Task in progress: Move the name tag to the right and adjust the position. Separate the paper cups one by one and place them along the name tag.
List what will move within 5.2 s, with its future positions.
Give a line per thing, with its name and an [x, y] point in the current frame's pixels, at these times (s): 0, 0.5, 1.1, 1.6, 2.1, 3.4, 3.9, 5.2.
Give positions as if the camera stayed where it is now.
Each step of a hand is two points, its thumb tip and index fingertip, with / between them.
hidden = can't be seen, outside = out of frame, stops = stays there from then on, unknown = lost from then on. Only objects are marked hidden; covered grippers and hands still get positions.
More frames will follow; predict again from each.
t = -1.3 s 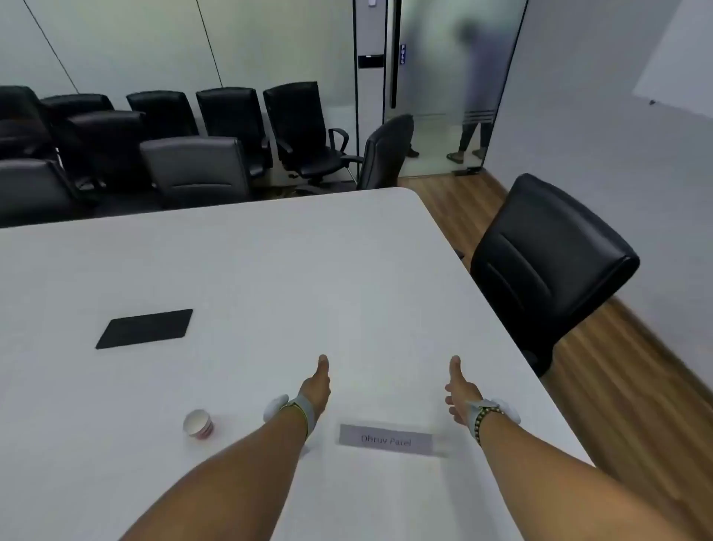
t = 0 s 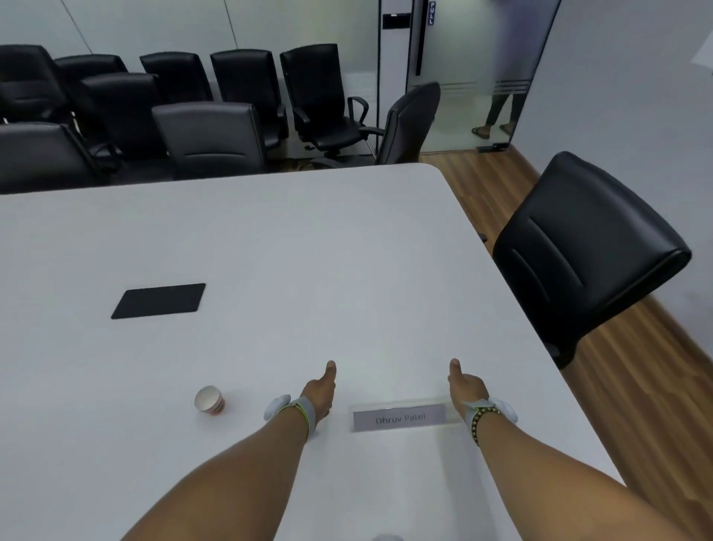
Tirth Mehta name tag: hidden [263, 463] [262, 451] [258, 438] stops
stack of red and white paper cups: [209, 400] [209, 400] [209, 400] [209, 400] [209, 400] [273, 384] [316, 385] [322, 387]
red and white paper cup: hidden hidden hidden hidden hidden [283, 378] [386, 359] [441, 382]
left hand: [332, 362]/[337, 390] [182, 378]/[219, 390] [198, 436]/[195, 454] [202, 417]/[206, 434] [176, 391]/[191, 402] [284, 403]/[274, 378] [329, 397]/[313, 378] [336, 405]/[324, 378]
right hand: [457, 361]/[443, 391] [323, 373]/[320, 398] [321, 427]/[324, 417] [307, 451]/[314, 432] [260, 400]/[257, 401] [287, 381]/[290, 385] [396, 361]/[397, 367] [333, 387]/[340, 390]

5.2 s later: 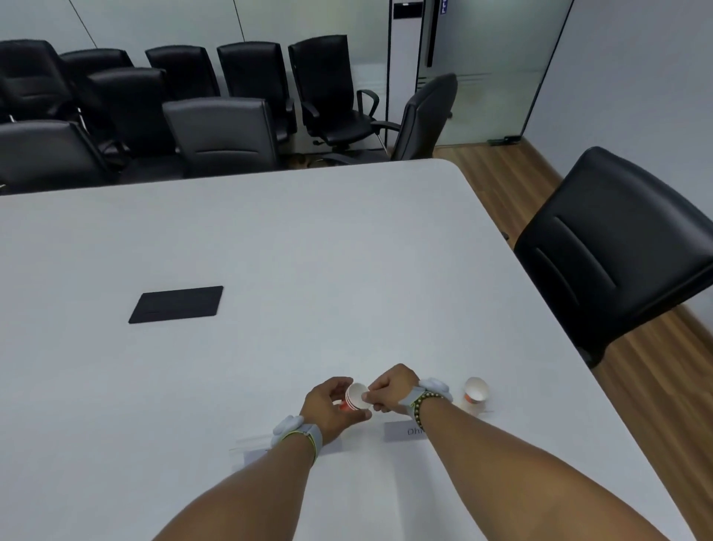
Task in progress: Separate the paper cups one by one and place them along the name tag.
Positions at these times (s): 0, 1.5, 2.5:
stack of red and white paper cups: [352, 398] [315, 395] [254, 407]
red and white paper cup: [359, 395] [326, 383] [376, 396]
left hand: [370, 419]/[355, 390] [331, 406]/[315, 389] [265, 421]/[254, 402]
right hand: [366, 399]/[372, 403] [337, 379]/[337, 386] [259, 381]/[264, 406]

